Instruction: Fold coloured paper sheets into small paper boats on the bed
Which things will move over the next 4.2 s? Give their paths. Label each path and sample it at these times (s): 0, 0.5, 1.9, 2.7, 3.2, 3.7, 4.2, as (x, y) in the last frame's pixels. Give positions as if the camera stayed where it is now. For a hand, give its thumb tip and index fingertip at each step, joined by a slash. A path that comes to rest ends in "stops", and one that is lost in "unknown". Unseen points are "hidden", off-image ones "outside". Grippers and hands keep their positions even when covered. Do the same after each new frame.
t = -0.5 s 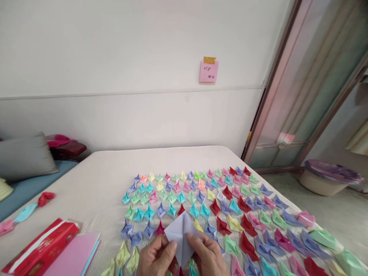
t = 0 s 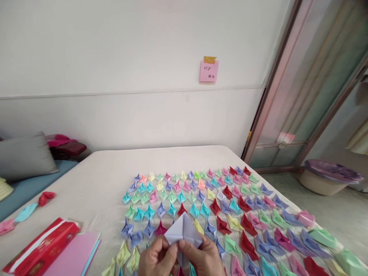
lavender folded paper: (183, 233) (185, 235) (174, 233) (173, 233) (179, 235) (176, 235) (177, 239)
right hand: (180, 239)/(180, 241) (181, 238)/(184, 240) (196, 216)/(180, 244) (180, 257)/(177, 234) (183, 232)/(183, 241) (184, 235)/(191, 245) (186, 242)/(192, 245)

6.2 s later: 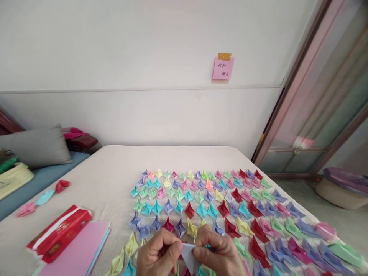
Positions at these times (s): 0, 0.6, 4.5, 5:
lavender folded paper: (189, 256) (188, 251) (183, 235) (188, 239)
left hand: (181, 237)/(180, 253) (190, 247)/(187, 246) unknown
right hand: (193, 247)/(198, 255) (193, 249)/(197, 260) (197, 243)/(193, 243) (194, 245)/(194, 248)

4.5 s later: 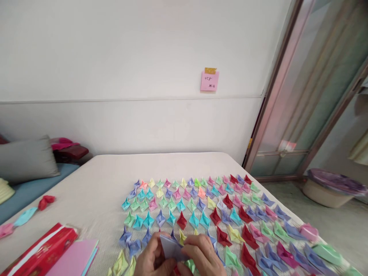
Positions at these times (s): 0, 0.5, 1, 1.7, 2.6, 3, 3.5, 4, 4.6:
lavender folded paper: (171, 248) (177, 253) (180, 259) (181, 260) (176, 260) (170, 260) (170, 263) (178, 253) (180, 255)
right hand: (186, 256)/(182, 256) (183, 258)/(183, 262) (183, 260)/(183, 264) (191, 260)/(192, 261) (186, 269)/(183, 252) (174, 271)/(176, 274) (176, 263)/(180, 256) (184, 254)/(191, 248) (183, 258)/(191, 251)

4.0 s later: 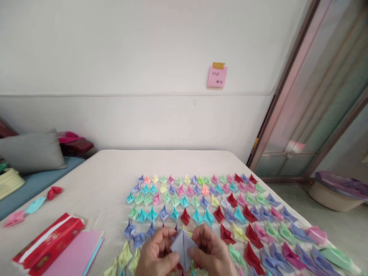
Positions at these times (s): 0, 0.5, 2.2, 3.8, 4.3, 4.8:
lavender folded paper: (183, 248) (185, 250) (184, 245) (183, 241) (182, 245) (179, 244)
left hand: (183, 251)/(180, 236) (179, 255)/(179, 239) (177, 252)/(177, 255) (180, 247)/(173, 236) (174, 239)/(168, 227) (181, 244)/(168, 226)
right hand: (189, 249)/(196, 244) (189, 253)/(196, 247) (192, 253)/(194, 255) (188, 242)/(189, 254) (186, 241)/(188, 254) (180, 247)/(186, 261)

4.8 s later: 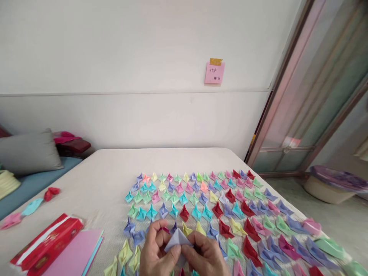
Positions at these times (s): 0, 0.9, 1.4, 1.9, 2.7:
lavender folded paper: (178, 241) (182, 233) (185, 233) (189, 232) (182, 244)
left hand: (180, 240)/(167, 223) (183, 243)/(177, 231) unknown
right hand: (179, 243)/(185, 256) (187, 232)/(192, 247) (191, 231)/(188, 237) (194, 231)/(194, 234) (187, 233)/(186, 248)

